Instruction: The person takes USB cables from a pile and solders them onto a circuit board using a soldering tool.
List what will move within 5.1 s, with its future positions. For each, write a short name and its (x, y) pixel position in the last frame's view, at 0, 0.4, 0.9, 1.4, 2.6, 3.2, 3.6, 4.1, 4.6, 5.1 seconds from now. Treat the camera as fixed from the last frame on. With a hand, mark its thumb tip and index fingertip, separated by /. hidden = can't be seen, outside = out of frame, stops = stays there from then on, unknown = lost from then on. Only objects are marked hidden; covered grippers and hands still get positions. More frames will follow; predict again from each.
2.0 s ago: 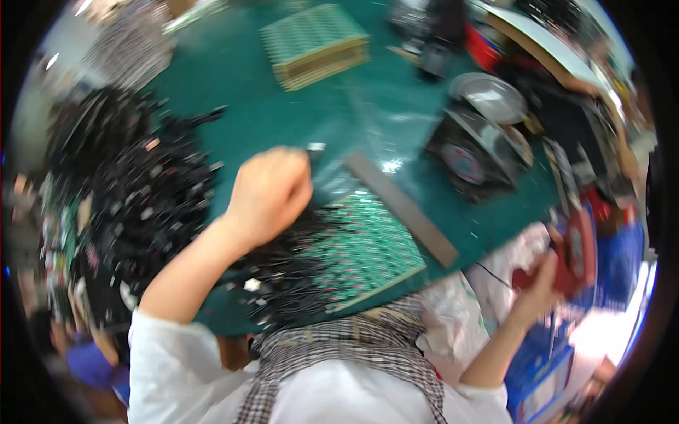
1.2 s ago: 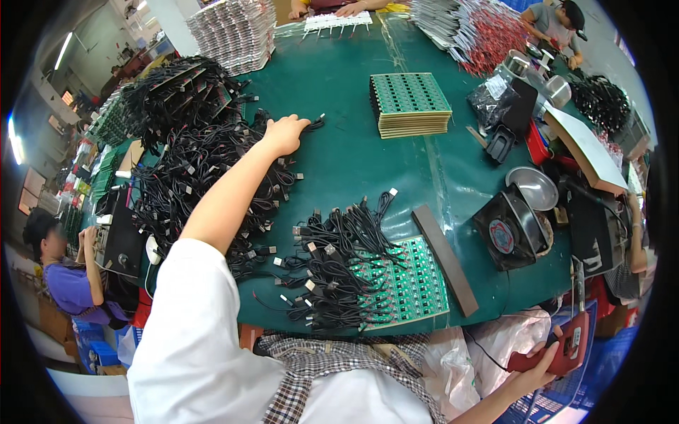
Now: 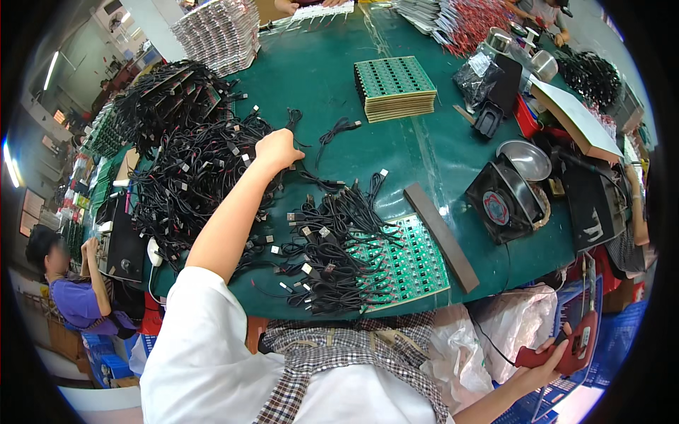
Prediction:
red soldering gun: (577, 343) (577, 357) (500, 347) (476, 331) (482, 330) (470, 337) (463, 339) (470, 340) (487, 346) (503, 346)
black USB cable: (300, 173) (276, 123) (397, 198) (394, 199) (395, 198) (401, 211) (399, 212) (403, 209) (389, 200) (349, 212)
left hand: (294, 155)/(286, 152) (295, 109)/(295, 107) (378, 258)/(398, 251) (381, 260)/(399, 251) (383, 254)/(400, 248) (381, 265)/(397, 257) (380, 267)/(393, 258) (383, 265)/(395, 257) (380, 248)/(383, 245) (367, 297)/(378, 266)
right hand: (566, 340)/(574, 334) (565, 357)/(575, 347) (469, 363)/(482, 334) (449, 344)/(462, 319) (455, 346)/(467, 320) (438, 354)/(448, 332) (435, 350)/(446, 330) (437, 352)/(448, 328) (460, 357)/(474, 335) (483, 356)/(496, 337)

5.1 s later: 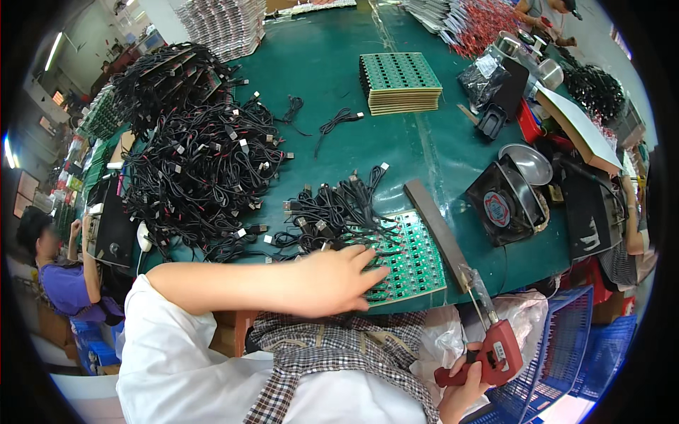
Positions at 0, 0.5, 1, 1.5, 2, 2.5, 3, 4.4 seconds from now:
red soldering gun: (499, 352) (501, 357) (489, 353) (505, 355) (504, 347) (501, 339) (492, 341) (473, 345)
black USB cable: (336, 121) (336, 121) (332, 126) (382, 180) (361, 200) (360, 209) (363, 210) hidden
left hand: (366, 295)/(378, 263) (332, 149)/(345, 129) (309, 154)/(314, 150) (390, 162)/(394, 157) (389, 251)/(407, 237) (379, 265)/(398, 254) (381, 269)/(404, 256) unknown
right hand: (479, 360)/(492, 342) (481, 365)/(495, 348) (468, 363)/(491, 344) (483, 363)/(501, 344) (483, 357)/(499, 334) (478, 350)/(492, 327) (466, 355)/(482, 328) (435, 365)/(455, 335)

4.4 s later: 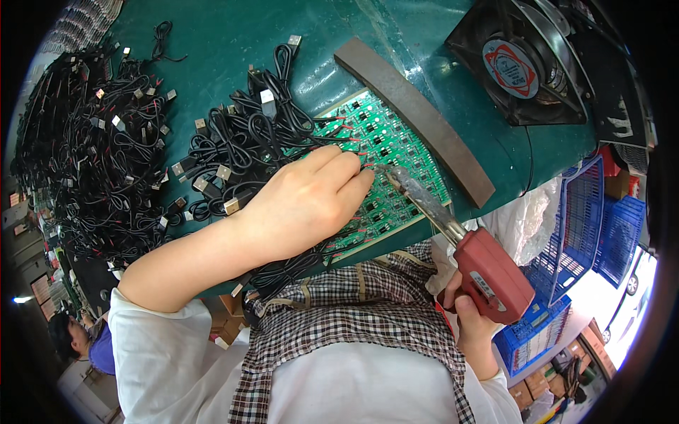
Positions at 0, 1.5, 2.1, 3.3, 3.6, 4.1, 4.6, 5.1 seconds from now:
red soldering gun: (492, 275) (485, 279) (514, 266) (519, 273) (517, 276) (498, 280) (490, 277) (500, 279)
black USB cable: (161, 38) (161, 38) (161, 38) (254, 197) stops
right hand: (446, 306)/(467, 260) (450, 303)/(462, 258) (485, 286)/(495, 250) (491, 293)/(507, 251) (488, 300)/(501, 252) (465, 309)/(475, 262) (460, 303)/(473, 255) (468, 305)/(481, 253)

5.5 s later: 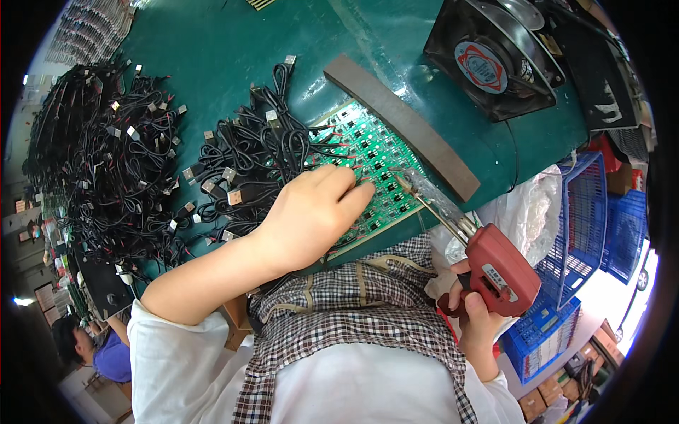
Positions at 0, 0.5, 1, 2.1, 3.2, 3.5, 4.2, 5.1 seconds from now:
red soldering gun: (501, 268) (492, 269) (487, 270) (497, 274) (489, 280) (501, 274) (509, 265) (510, 271)
black USB cable: hidden hidden hidden hidden hidden hidden (169, 109) (154, 121)
left hand: (346, 207)/(367, 186) (347, 214)/(365, 183) (348, 212)/(366, 180) (354, 202)/(367, 186) (349, 217)/(367, 187) (363, 220)/(373, 193) (182, 119)/(176, 120) (151, 112)/(151, 103)
right hand: (470, 295)/(479, 248) (463, 298)/(468, 253) (450, 301)/(459, 258) (467, 299)/(470, 256) (452, 308)/(462, 268) (470, 293)/(480, 261) (483, 281)/(496, 251) (482, 292)/(494, 253)

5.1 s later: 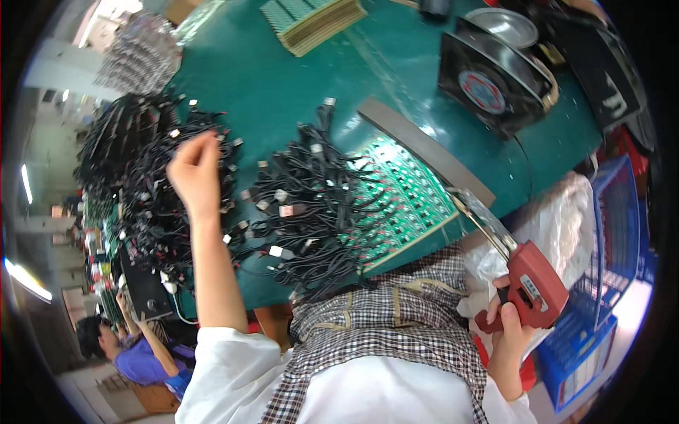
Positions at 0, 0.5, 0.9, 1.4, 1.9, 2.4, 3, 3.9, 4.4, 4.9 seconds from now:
red soldering gun: (535, 283) (534, 299) (520, 298) (510, 298) (520, 298) (515, 298) (525, 297) (619, 241) (639, 200) hidden
black USB cable: (215, 146) (390, 179) (392, 180) (393, 182) (393, 181) (393, 179) (391, 178) hidden hidden hidden
left hand: (213, 138)/(212, 130) (382, 238)/(399, 215) (387, 236)/(403, 212) (389, 236)/(401, 214) (386, 236)/(400, 215) (391, 239)/(407, 217) (392, 235)/(408, 215) (333, 200)/(337, 176) (299, 213)/(281, 175) (211, 155)/(216, 130)
right hand: (507, 304)/(521, 268) (503, 323)/(518, 281) (485, 324)/(498, 281) (471, 327)/(483, 296) (487, 321)/(502, 279) (482, 324)/(491, 288) (489, 322)/(502, 282) (595, 248)/(610, 225) (622, 195)/(635, 173) unknown

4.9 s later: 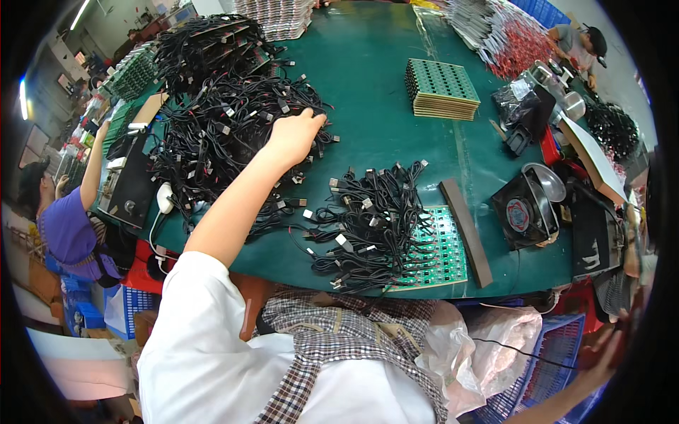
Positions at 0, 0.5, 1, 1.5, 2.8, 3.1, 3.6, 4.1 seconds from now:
red soldering gun: hidden (582, 353) (568, 365) (555, 367) (547, 314) (525, 257) (523, 272) hidden
black USB cable: (316, 112) (380, 130) (416, 165) (404, 182) hidden hidden hidden hidden
left hand: (305, 131)/(322, 117) (354, 140)/(364, 150) (423, 156)/(433, 146) (423, 171)/(422, 167) (435, 259)/(440, 249) (451, 313)/(455, 303) (447, 308)/(451, 299) (453, 307)/(456, 298)
right hand: (610, 332)/(619, 321) (570, 358)/(576, 347) (554, 370)/(565, 362) (541, 371)/(554, 364) (552, 297)/(564, 284) (514, 226)/(523, 205) (522, 239)/(534, 217) (497, 194)/(504, 164)

